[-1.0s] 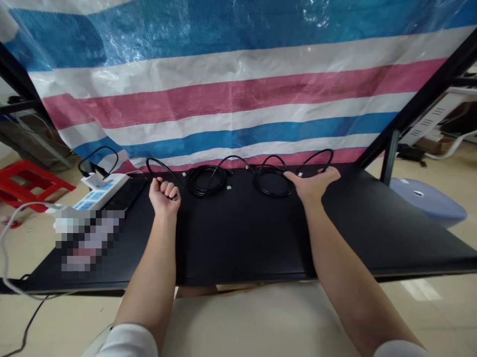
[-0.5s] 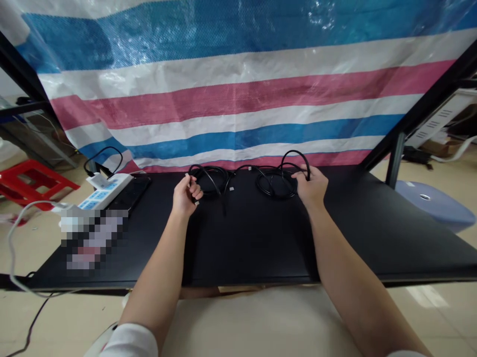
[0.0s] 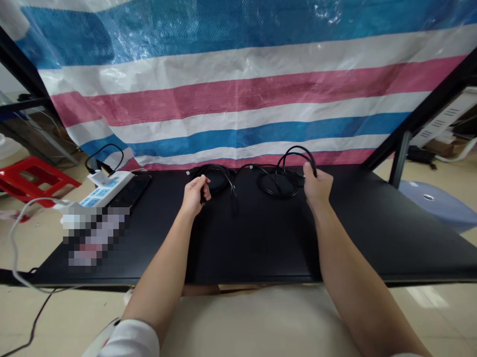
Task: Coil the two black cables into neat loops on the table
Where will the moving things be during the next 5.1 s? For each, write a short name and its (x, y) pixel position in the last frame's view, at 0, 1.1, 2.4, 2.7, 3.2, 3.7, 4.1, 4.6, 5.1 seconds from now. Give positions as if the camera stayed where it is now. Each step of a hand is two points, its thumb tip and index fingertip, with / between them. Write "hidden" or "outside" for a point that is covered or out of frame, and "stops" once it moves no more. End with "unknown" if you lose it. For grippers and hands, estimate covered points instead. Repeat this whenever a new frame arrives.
black cable: (265, 173) (255, 176) (240, 196) (233, 195) (211, 178) (205, 175) (209, 177) stops
left hand: (208, 172)/(207, 183) (213, 177)/(214, 190) (231, 182)/(225, 184) (227, 180)/(212, 190) (208, 182)/(197, 170) (215, 193)/(220, 190) (212, 192)/(221, 187) (217, 193)/(219, 184) (220, 191)/(226, 186)

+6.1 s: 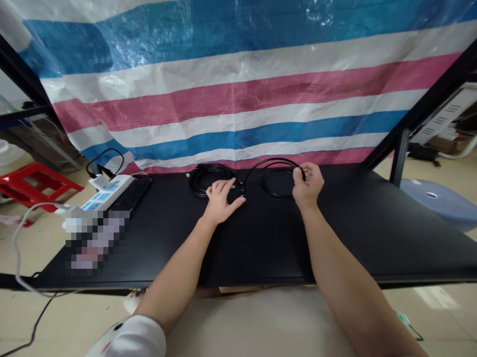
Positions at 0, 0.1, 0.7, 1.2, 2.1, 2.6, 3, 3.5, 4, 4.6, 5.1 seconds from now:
black cable: (274, 176) (272, 176) (266, 179) (258, 184) (249, 172) (256, 180) (253, 177) (261, 177) (256, 176) (248, 187) (239, 195)
left hand: (240, 197)/(234, 180) (242, 198)/(238, 182) (229, 189)/(234, 187) (209, 179)/(205, 191) (153, 173)/(171, 180) (173, 170)/(183, 183) (190, 174)/(199, 182) (214, 180)/(215, 190) (218, 179)/(220, 191) (234, 188)/(232, 194) (237, 198)/(221, 207)
right hand: (293, 165)/(295, 168) (289, 165)/(292, 168) (298, 165)/(292, 169) (312, 167)/(312, 171) (318, 169)/(323, 171) (337, 159)/(325, 173) (287, 166)/(292, 180) (274, 170)/(285, 179) (250, 184)/(268, 184) (251, 183)/(264, 193) (245, 195)/(255, 200)

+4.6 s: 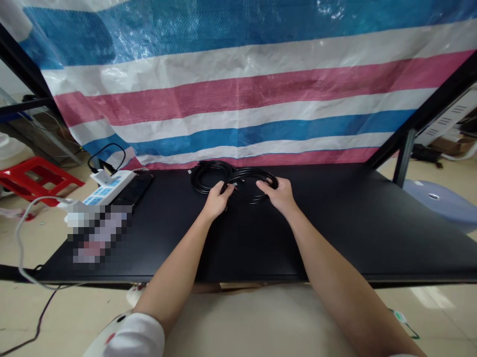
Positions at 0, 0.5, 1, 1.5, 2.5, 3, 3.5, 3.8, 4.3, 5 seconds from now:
black cable: (211, 175) (211, 175) hidden hidden (235, 184) (270, 180) stops
black cable: (250, 184) (241, 192) (218, 184) (210, 172) (237, 181) (270, 177) (271, 178) (272, 168) (264, 171) (244, 169)
black cable: hidden hidden hidden hidden (237, 186) (270, 182) hidden hidden hidden hidden
left hand: (237, 185)/(235, 191) (240, 196)/(223, 204) (209, 174)/(198, 183) (210, 185)/(201, 174) (200, 185)/(201, 186) (205, 185)/(205, 187) (205, 185)/(205, 186) (215, 188)/(215, 183) (238, 189)/(237, 191) (195, 176)/(193, 182)
right hand: (254, 181)/(267, 191) (247, 192)/(257, 198) (232, 184)/(237, 189) (225, 169)/(228, 173) (238, 201)/(245, 195) (280, 183)/(279, 185) (290, 177)/(290, 175) (291, 167)/(285, 164) (271, 172)/(266, 168) (302, 172)/(303, 175)

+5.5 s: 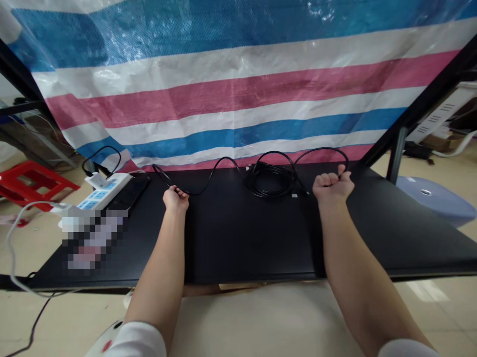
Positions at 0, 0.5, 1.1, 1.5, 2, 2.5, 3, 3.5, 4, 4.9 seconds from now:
black cable: (242, 169) (244, 173) (254, 170) (241, 177) (253, 175) (238, 190) (230, 193) (214, 201) (207, 197) (212, 178)
left hand: (176, 188)/(173, 186) (194, 182)/(197, 182) (200, 178)/(202, 183) (207, 176)/(207, 185) (213, 176)/(211, 189) (226, 193)/(224, 184) (220, 183)/(211, 193) (204, 188)/(197, 193) (220, 209)/(220, 202) (218, 190)/(223, 183)

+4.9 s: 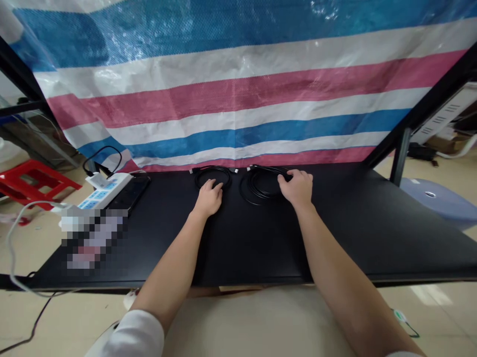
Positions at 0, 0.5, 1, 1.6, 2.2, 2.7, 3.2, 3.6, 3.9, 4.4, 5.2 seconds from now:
black cable: (265, 184) (265, 183) (254, 176) (241, 171) (231, 172) (243, 173) (240, 171) (247, 167) (248, 173) (251, 176) (242, 186)
left hand: (219, 191)/(223, 184) (213, 186)/(212, 180) (236, 191)/(235, 183) (200, 174)/(203, 182) (179, 175)/(182, 174) (158, 183)/(158, 182) (188, 173)/(194, 177) (193, 175)/(196, 178) (201, 174)/(201, 184) (215, 175)/(210, 194) (230, 190)/(226, 194)
right hand: (278, 175)/(282, 173) (284, 178)/(282, 180) (258, 178)/(253, 182) (293, 178)/(291, 178) (298, 173)/(298, 177) (362, 178)/(350, 182) (279, 173)/(292, 171) (284, 164)/(293, 173) (272, 171)/(287, 173) (274, 168)/(275, 183) (248, 190)/(260, 199)

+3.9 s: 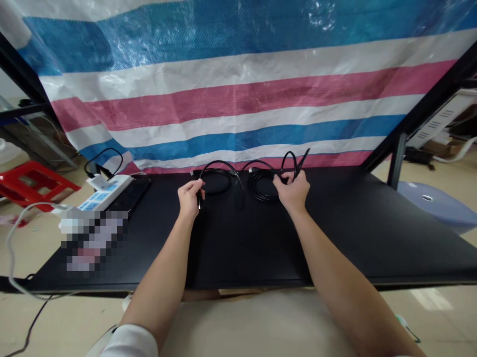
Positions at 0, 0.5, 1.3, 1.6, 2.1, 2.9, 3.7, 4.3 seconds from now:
black cable: (248, 177) (252, 179) (242, 188) (237, 196) (234, 193) (229, 193) (209, 176) (211, 182)
left hand: (202, 177)/(202, 186) (216, 178)/(211, 196) (230, 193)/(226, 197) (232, 200)/(222, 201) (229, 189)/(216, 197) (221, 181)/(213, 192) (204, 184)/(192, 172) (215, 194)/(220, 190)
right hand: (271, 174)/(287, 176) (274, 171)/(275, 185) (248, 192)/(260, 201) (244, 197)/(256, 202) (243, 192)/(251, 198) (244, 190)/(248, 187) (226, 176)/(225, 176) (229, 177)/(230, 176)

